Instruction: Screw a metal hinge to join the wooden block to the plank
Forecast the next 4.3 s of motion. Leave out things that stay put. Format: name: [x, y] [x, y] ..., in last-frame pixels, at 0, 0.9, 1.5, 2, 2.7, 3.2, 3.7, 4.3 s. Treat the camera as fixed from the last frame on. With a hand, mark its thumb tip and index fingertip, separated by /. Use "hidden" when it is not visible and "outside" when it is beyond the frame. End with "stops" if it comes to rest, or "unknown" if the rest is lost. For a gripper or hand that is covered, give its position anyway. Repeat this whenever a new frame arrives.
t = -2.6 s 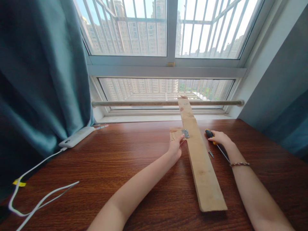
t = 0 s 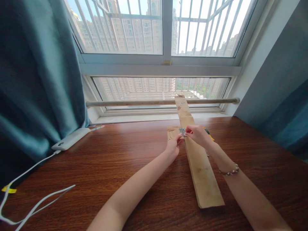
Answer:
black and yellow screwdriver: [211, 138] [210, 138] [209, 138] [211, 117] [207, 118] [207, 117] [205, 118] [203, 118]
right hand: [187, 132]/[187, 135] [188, 127]/[190, 127] [209, 140]/[210, 138] [209, 115]/[210, 116] [204, 115]/[207, 116] [201, 116]/[204, 117] [198, 118]/[204, 113] [202, 120]/[204, 114]

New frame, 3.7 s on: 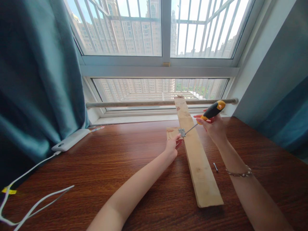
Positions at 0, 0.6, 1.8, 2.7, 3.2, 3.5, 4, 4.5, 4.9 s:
black and yellow screwdriver: [204, 119] [201, 118] [198, 121] [202, 121] [200, 121] [198, 122] [196, 123] [214, 116] [208, 131]
right hand: [196, 118]/[203, 113] [200, 120]/[202, 114] [195, 125]/[193, 119] [193, 121]/[196, 122] [193, 122]/[195, 121] [196, 126]/[195, 124] [189, 122]/[192, 125] [208, 112]/[208, 112] [206, 132]/[208, 133]

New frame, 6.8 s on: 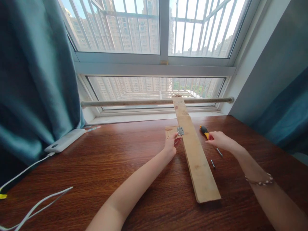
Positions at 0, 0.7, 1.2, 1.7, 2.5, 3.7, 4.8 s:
small metal screw: [213, 164] [191, 134] [182, 129] [183, 130] [180, 133] stops
right hand: [207, 142]/[211, 142] [192, 133]/[192, 134] [186, 128]/[185, 127] [186, 128]/[189, 127] [182, 133]/[181, 134] [181, 133]/[182, 137] [180, 133]/[180, 137]

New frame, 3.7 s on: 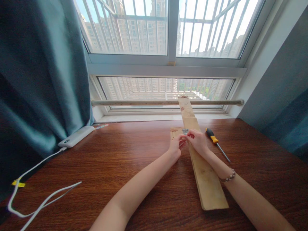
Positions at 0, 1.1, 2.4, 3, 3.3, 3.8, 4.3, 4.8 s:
black and yellow screwdriver: [215, 140] [215, 140] [218, 130] [214, 121] [211, 122] [211, 122] [208, 124] [209, 124]
right hand: [186, 135]/[188, 139] [185, 134]/[185, 138] [216, 128]/[218, 132] [211, 119]/[211, 120] [208, 121]/[208, 121] [207, 120]/[207, 121] [201, 125]/[204, 126] [203, 124]/[205, 122]

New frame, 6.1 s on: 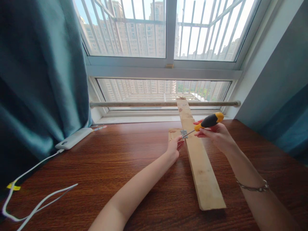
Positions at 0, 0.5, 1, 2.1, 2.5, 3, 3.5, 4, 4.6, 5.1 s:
black and yellow screwdriver: [199, 127] [200, 127] [200, 127] [199, 127] [200, 127] [200, 129] [201, 128] [203, 127] [200, 128] [206, 125]
right hand: [198, 129]/[198, 125] [196, 129]/[198, 127] [195, 128]/[197, 123] [196, 129]/[199, 127] [196, 126]/[202, 123] [198, 130]/[199, 128] [199, 127]/[202, 119] [200, 125]/[204, 128] [198, 127]/[202, 120] [205, 123]/[207, 123]

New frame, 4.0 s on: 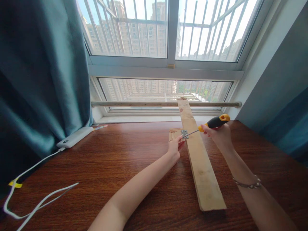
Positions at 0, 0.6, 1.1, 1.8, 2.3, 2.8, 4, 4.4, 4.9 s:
right hand: [201, 125]/[205, 129] [199, 128]/[203, 120] [206, 124]/[208, 123] [205, 124]/[208, 125] [204, 126]/[207, 122] [204, 123]/[211, 127] [203, 123]/[207, 122] [202, 122]/[205, 125] [200, 127]/[205, 119]

